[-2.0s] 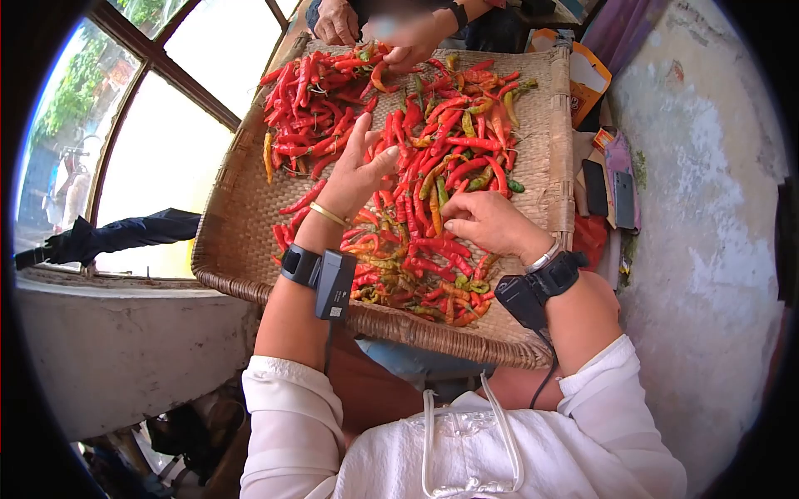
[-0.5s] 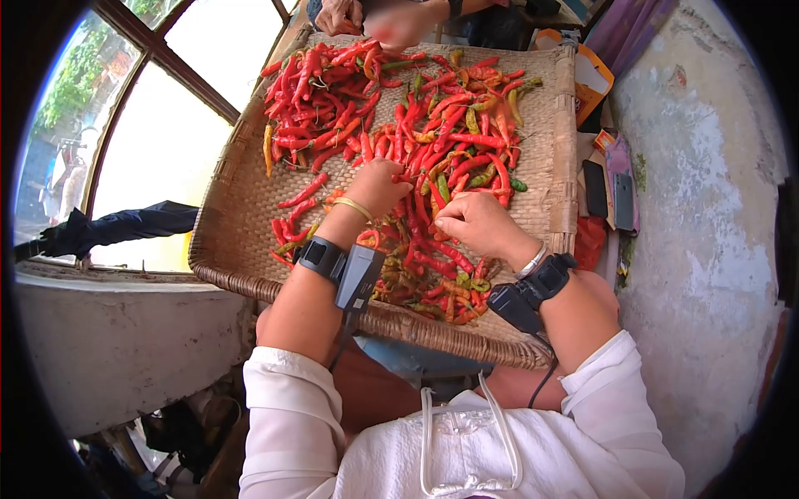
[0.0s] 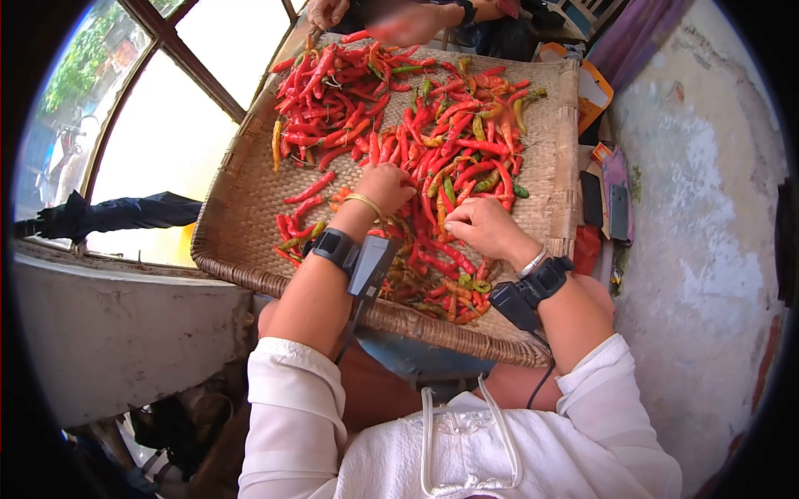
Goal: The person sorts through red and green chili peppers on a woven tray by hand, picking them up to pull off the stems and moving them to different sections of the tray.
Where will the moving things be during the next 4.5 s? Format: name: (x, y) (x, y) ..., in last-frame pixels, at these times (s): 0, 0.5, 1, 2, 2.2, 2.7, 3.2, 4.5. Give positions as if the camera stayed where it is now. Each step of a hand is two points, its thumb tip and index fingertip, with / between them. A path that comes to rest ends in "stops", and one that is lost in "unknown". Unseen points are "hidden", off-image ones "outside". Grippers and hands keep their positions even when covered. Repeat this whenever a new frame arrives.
left hand: (412, 192)/(403, 188) (407, 164)/(406, 141) (431, 226)/(408, 220) (412, 174)/(409, 173) (431, 156)/(429, 130) (431, 200)/(435, 187) (436, 254)/(438, 243) (434, 258)/(433, 249)
right hand: (450, 227)/(453, 228) (451, 223)/(451, 221) (445, 227)/(446, 224) (449, 223)/(448, 219) (444, 226)/(445, 225) (470, 202)/(469, 199) (473, 245)/(473, 228) (468, 218)/(458, 208)

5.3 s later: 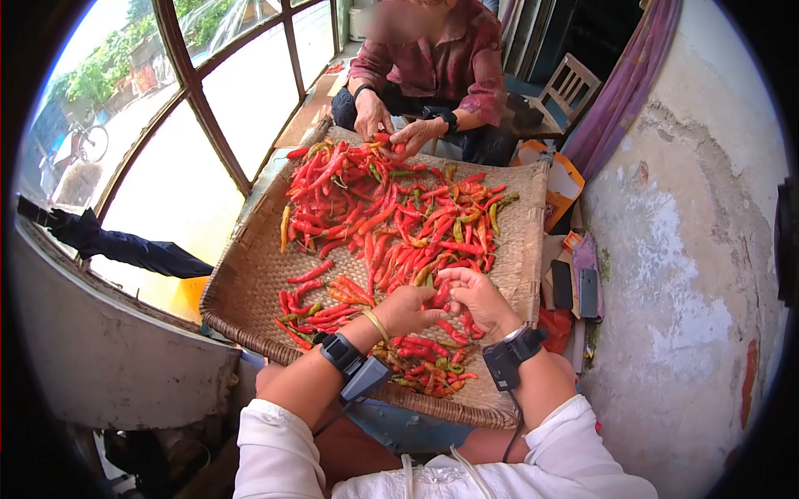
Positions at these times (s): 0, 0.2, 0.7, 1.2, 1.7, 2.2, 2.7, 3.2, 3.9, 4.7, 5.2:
left hand: (442, 314)/(438, 309) (441, 318)/(434, 319) (423, 311)/(419, 286) (415, 320)/(417, 314) (396, 243)/(401, 247) (444, 313)/(448, 303) (393, 251)/(382, 223) (425, 325)/(432, 311) (449, 327)/(447, 314) (421, 276)/(409, 283) (403, 309)/(400, 300)
right hand: (450, 289)/(440, 275) (452, 285)/(447, 273) (454, 313)/(457, 295) (458, 335)/(462, 328) (438, 326)/(430, 322) (443, 307)/(434, 310) (446, 300)/(451, 279) (446, 322)/(441, 306) (449, 289)/(445, 296) (427, 316)/(424, 307) (435, 324)/(435, 308)

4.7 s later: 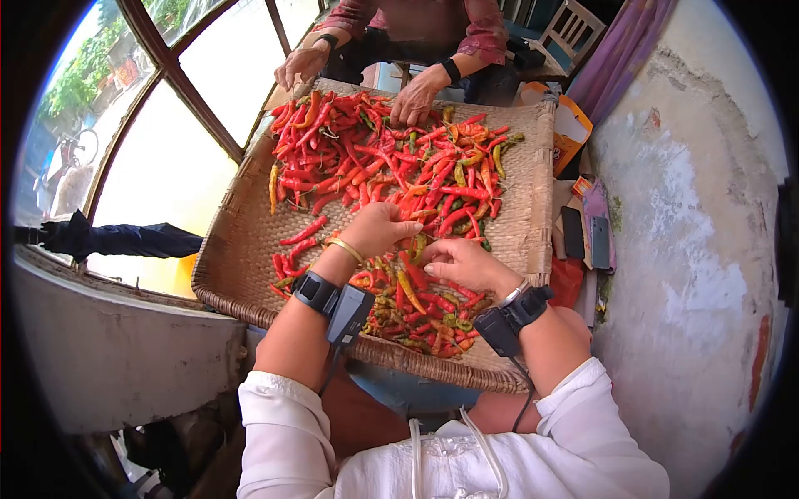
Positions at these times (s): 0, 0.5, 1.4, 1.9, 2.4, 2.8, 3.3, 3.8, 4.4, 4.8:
tapered orange-red chili: hidden hidden hidden hidden hidden hidden hidden (432, 206) (408, 222) (390, 179)
left hand: (419, 226)/(407, 234) (404, 263)/(400, 253) (369, 209)/(367, 218) (356, 200)/(361, 202) (384, 238)/(380, 240) (385, 250)/(379, 244) (408, 243)/(409, 219) (399, 241)/(395, 235) (427, 235)/(427, 248) (394, 190)/(392, 184)
right hand: (428, 270)/(426, 260) (439, 278)/(438, 260) (438, 274)/(435, 270) (412, 192)/(415, 169) (424, 278)/(424, 283) (432, 229)/(434, 220) (434, 276)/(434, 269) (464, 213)/(456, 216) (432, 243)/(428, 245) (437, 229)/(434, 229)

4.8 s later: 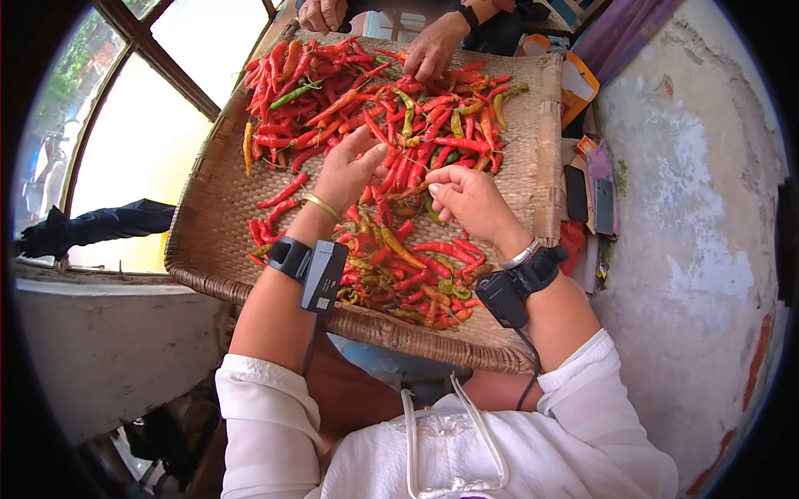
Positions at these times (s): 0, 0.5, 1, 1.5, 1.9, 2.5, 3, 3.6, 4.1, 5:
long yellow-orange chili: (399, 246) (399, 246) (399, 246) (399, 246) (399, 246) (386, 235) (406, 240) (421, 229) (388, 130) (384, 130)
left hand: (381, 140)/(378, 135) (373, 215)/(381, 203) (403, 215)/(393, 225) (384, 187)/(382, 167) (376, 223)/(381, 216) (372, 213)/(372, 206) (410, 211)/(411, 208) (422, 209)/(421, 201) (386, 154)/(382, 134) (390, 171)/(386, 163)
right hand: (432, 185)/(428, 185) (428, 201)/(426, 197) (424, 238)/(416, 221) (434, 245)/(426, 224) (430, 249)/(425, 229) (445, 225)/(450, 219) (407, 227)/(401, 213) (426, 192)/(422, 196) (434, 184)/(429, 191) (418, 221)/(414, 212)

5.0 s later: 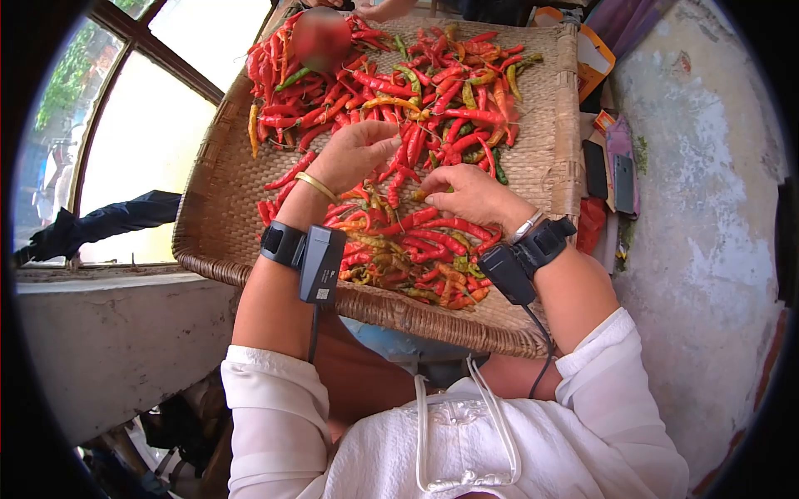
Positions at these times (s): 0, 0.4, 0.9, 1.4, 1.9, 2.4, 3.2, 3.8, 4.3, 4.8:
curved red chili: hidden hidden (421, 199) (398, 162) (365, 93) (391, 69) hidden hidden hidden hidden
olive-green chili: hidden hidden hidden hidden hidden hidden hidden (422, 188) (374, 89) (374, 89)
left hand: (398, 144)/(395, 137) (352, 180)/(350, 177) (350, 193)/(349, 187) (404, 198)/(395, 171) (360, 100)/(375, 104) (406, 183)/(410, 169) (375, 164)/(370, 158) (428, 163)/(436, 182) (377, 114)/(376, 102) (424, 176)/(412, 175)
right hand: (430, 196)/(426, 186) (447, 227)/(439, 207) (441, 210)/(438, 201) (433, 187)/(435, 195) (434, 177)/(434, 178) (449, 179)/(451, 146) (420, 230)/(422, 229) (469, 131)/(448, 138) (455, 135)/(444, 131) (434, 157)/(430, 149)

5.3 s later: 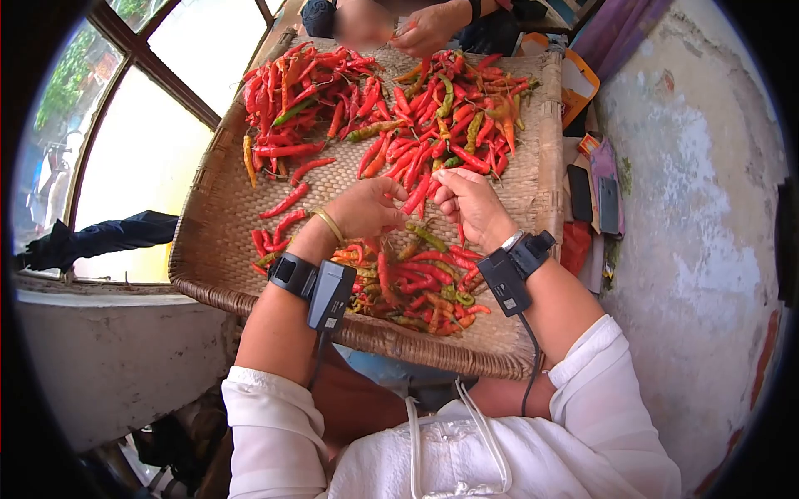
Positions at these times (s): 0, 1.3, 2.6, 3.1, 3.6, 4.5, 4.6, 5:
long red chili: hidden hidden hidden (420, 170) (373, 157) hidden hidden hidden
left hand: (408, 220)/(401, 210) (405, 221)/(408, 210) (419, 224)/(425, 194) (438, 205)/(437, 208) (398, 175)/(400, 185) (350, 135)/(356, 135) (376, 183)/(367, 187) (376, 222)/(356, 220)
right hand: (441, 171)/(439, 186) (430, 209)/(433, 193) (469, 202)/(472, 190) (456, 197)/(461, 192) (461, 181)/(463, 189) (461, 158)/(456, 165) (454, 161)/(449, 165) (445, 171)/(442, 175)

